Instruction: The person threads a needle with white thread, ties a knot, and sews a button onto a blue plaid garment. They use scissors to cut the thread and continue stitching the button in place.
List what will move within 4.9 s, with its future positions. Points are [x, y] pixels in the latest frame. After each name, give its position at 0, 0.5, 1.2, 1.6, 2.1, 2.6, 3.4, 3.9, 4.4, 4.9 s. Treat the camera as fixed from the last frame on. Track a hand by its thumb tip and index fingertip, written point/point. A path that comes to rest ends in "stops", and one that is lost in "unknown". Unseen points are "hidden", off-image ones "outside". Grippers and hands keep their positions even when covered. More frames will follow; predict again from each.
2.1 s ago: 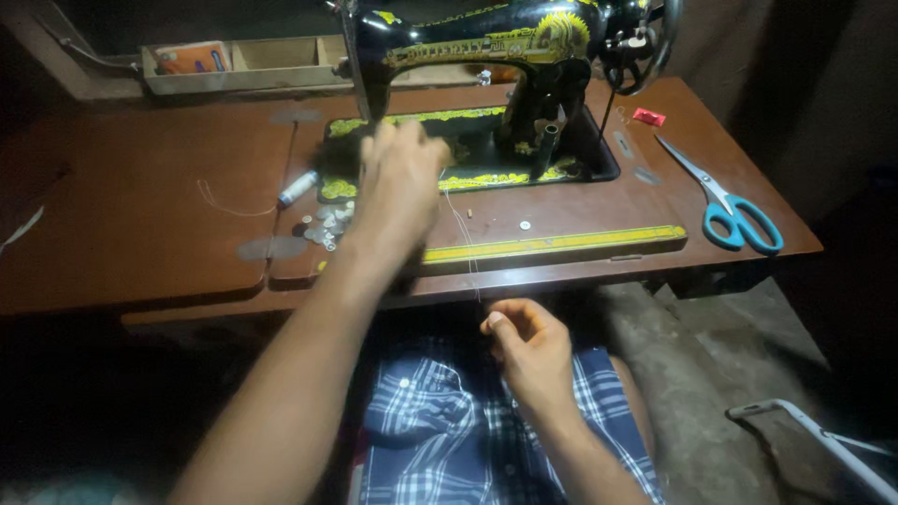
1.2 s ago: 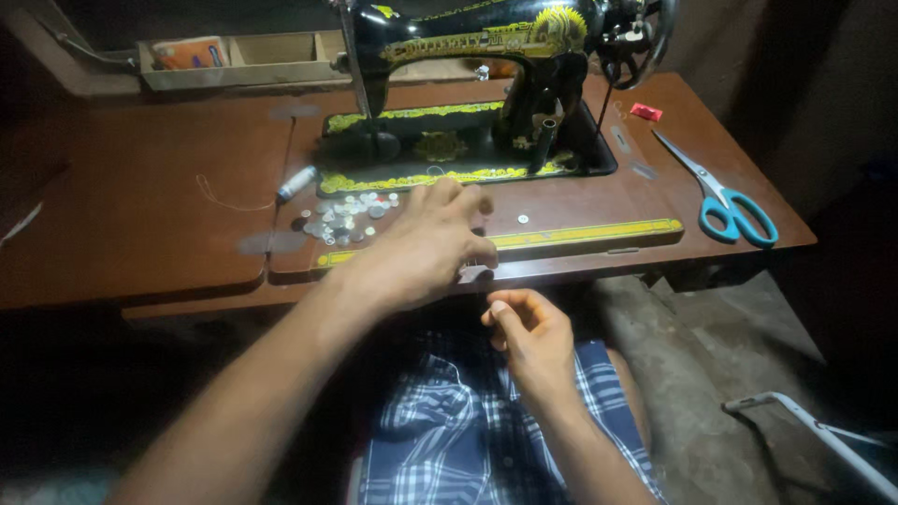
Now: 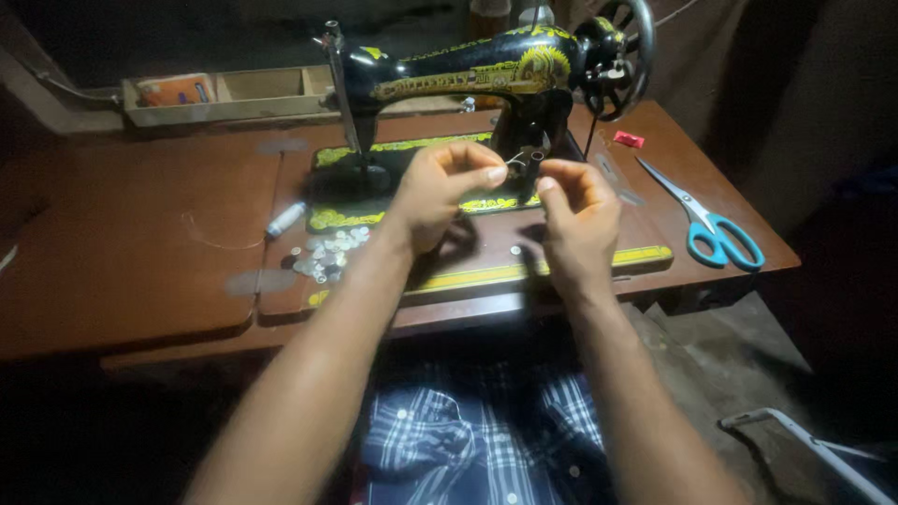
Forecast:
white sewing thread: [519, 161] [517, 187] [512, 198] stops
left hand: [498, 176]/[498, 171] [502, 195]/[502, 189] [503, 204]/[504, 199] [502, 196]/[503, 196] [504, 197]/[502, 197] [499, 194]/[500, 195] [503, 196]/[502, 195] [500, 194]/[498, 195] stops
right hand: [543, 181]/[541, 171] [525, 199]/[521, 185] [519, 197]/[519, 194] [519, 196]/[519, 196] [524, 196]/[522, 195] [537, 199]/[530, 185] [523, 196]/[522, 197] [529, 192]/[530, 184] [506, 206]/[512, 186] [522, 197]/[524, 198]

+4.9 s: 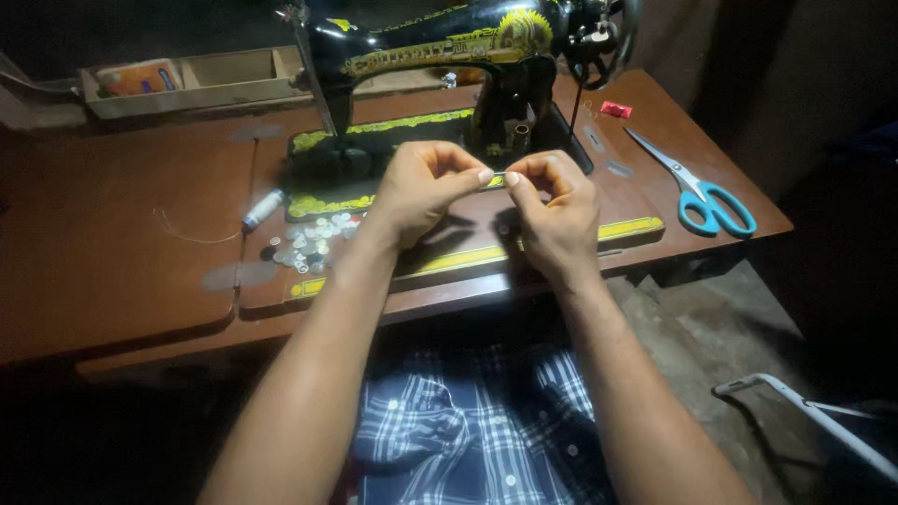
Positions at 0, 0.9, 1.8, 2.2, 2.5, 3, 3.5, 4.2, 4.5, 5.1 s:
white sewing thread: [500, 174] [502, 171] [495, 157] [499, 150] [502, 153] [504, 179] [508, 148] [506, 154] stops
left hand: [485, 175]/[482, 177] [483, 168]/[479, 167] [488, 165]/[486, 164] [492, 157]/[494, 156] [495, 159]/[490, 160] [484, 164]/[490, 150] [488, 153]/[501, 141] [501, 155]/[501, 143] [498, 158]/[497, 155] [500, 164]/[500, 160]
right hand: [511, 175]/[514, 177] [519, 162]/[525, 150] [511, 149]/[509, 156] [510, 149]/[509, 152] [518, 148]/[516, 151] [521, 176]/[528, 185] [512, 149]/[519, 144] [514, 152]/[519, 145] [523, 153]/[534, 162] [520, 151]/[518, 161]

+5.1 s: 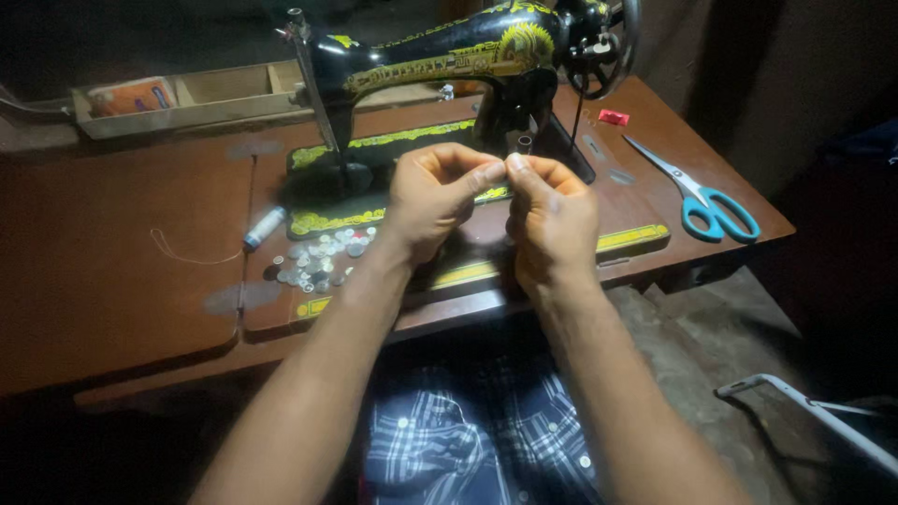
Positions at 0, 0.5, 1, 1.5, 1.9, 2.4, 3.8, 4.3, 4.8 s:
white sewing thread: [505, 164] [497, 163] [510, 183] [513, 192] [518, 189] [512, 189] [518, 209] stops
left hand: [496, 171]/[496, 167] [489, 165]/[490, 165] [497, 183]/[492, 183] [503, 190]/[503, 191] [505, 191]/[512, 189] [502, 184]/[502, 189] [514, 211]/[507, 214] [513, 208]/[509, 214] [511, 200]/[511, 211]
right hand: [515, 157]/[514, 167] [504, 167]/[504, 167] [532, 172]/[528, 179] [517, 192]/[520, 196] [528, 188]/[528, 198] [517, 191]/[518, 203] [542, 204]/[522, 182] [529, 205]/[526, 200] [525, 189]/[524, 196]

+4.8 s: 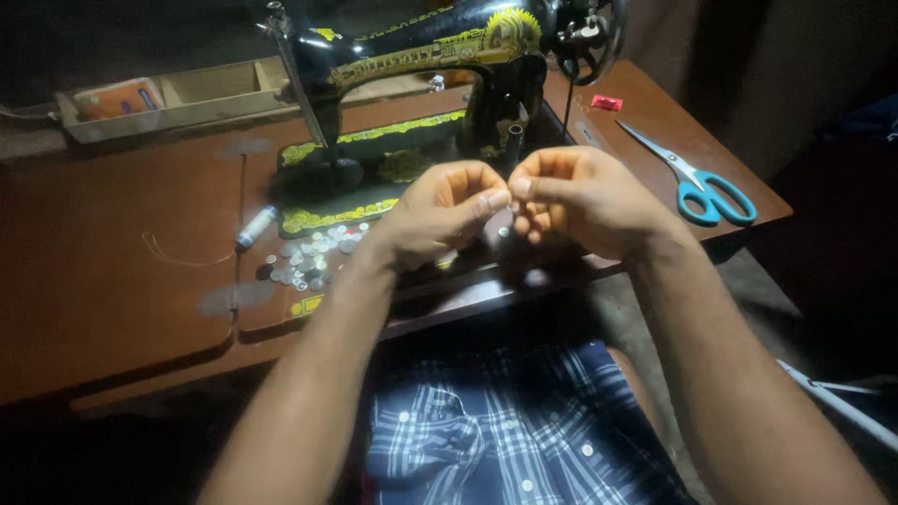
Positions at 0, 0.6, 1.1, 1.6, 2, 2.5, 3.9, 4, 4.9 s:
white sewing thread: [512, 203] [505, 190] [509, 196] [513, 205] [509, 196] [497, 180] [493, 188] [491, 186] [487, 173]
left hand: [502, 196]/[503, 207] [497, 186]/[496, 196] [502, 199]/[499, 206] [504, 204]/[500, 209] [506, 194]/[503, 202] [494, 173]/[490, 182] [484, 184]/[487, 194] [481, 180]/[486, 188] [477, 172]/[468, 176]
right hand: [516, 184]/[515, 192] [509, 193]/[512, 190] [519, 189]/[516, 182] [528, 203]/[512, 189] [512, 191]/[512, 188] [504, 176]/[502, 176] [501, 186]/[499, 177] [502, 185]/[500, 176] [516, 165]/[510, 155]

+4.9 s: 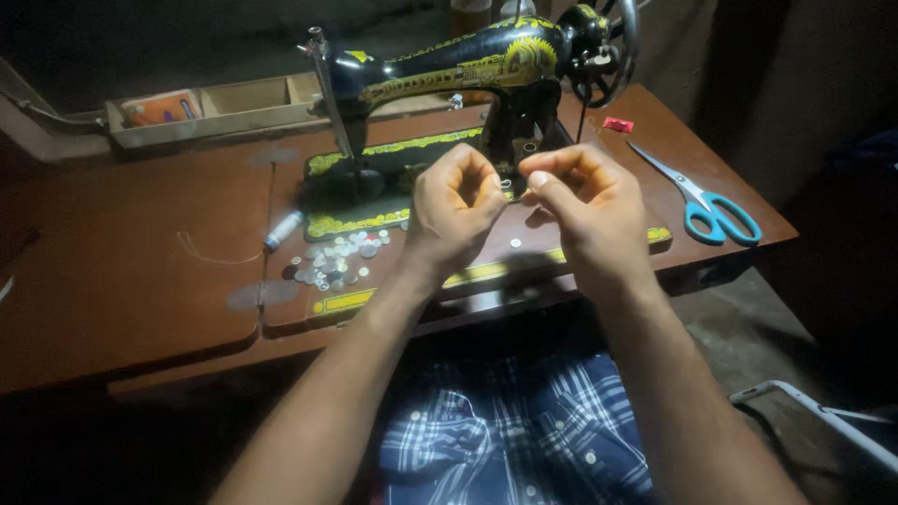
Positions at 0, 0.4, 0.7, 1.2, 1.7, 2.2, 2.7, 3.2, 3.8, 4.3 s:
white sewing thread: [507, 184] [516, 179] [511, 180] [512, 182] [515, 196] [523, 215] [522, 211] [520, 203] [517, 196] [514, 192]
left hand: [498, 183]/[489, 186] [503, 177]/[499, 184] [505, 181]/[501, 187] [502, 180]/[503, 188] [506, 189]/[506, 199] [515, 206]/[515, 217] [513, 203]/[513, 214] [517, 204]/[512, 212] [513, 194]/[506, 199] [511, 197]/[503, 191]
right hand: [535, 177]/[530, 168] [541, 169]/[529, 174] [525, 180]/[520, 181] [520, 189]/[517, 190] [530, 181]/[527, 174] [531, 210]/[522, 199] [523, 208]/[522, 202] [525, 199]/[523, 196] [524, 192]/[519, 196] [522, 188]/[517, 193]

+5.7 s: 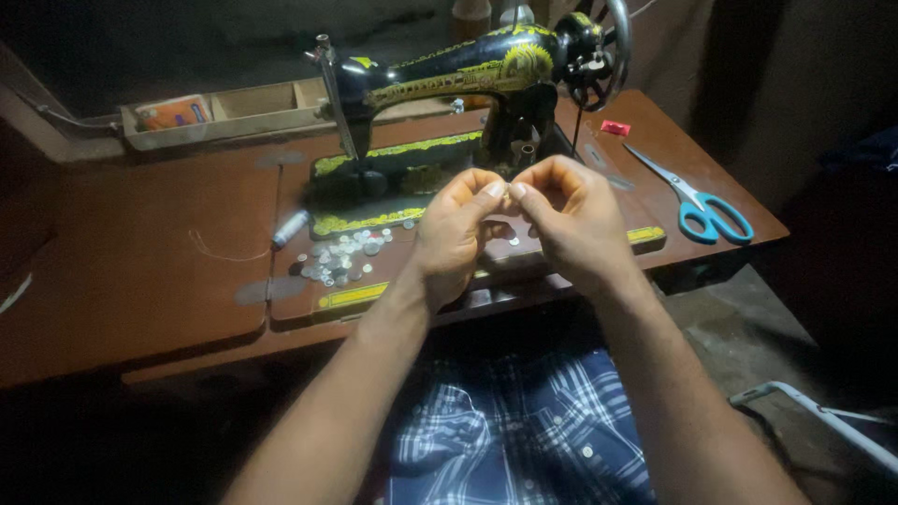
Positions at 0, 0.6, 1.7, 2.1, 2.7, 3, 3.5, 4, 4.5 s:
white sewing thread: [507, 189] [508, 188] [514, 192] [517, 192] [517, 197] [516, 201] [520, 200] stops
left hand: [496, 184]/[507, 191] [495, 182]/[504, 186] [510, 194]/[509, 195] [506, 193]/[508, 186] [509, 205]/[510, 202] stops
right hand: [514, 189]/[517, 190] [520, 194]/[514, 187] [519, 190]/[523, 193] [524, 187]/[526, 191] [525, 191]/[529, 197] [525, 196]/[529, 200] [530, 200]/[533, 203] [538, 198]/[539, 202] [543, 195]/[543, 201]

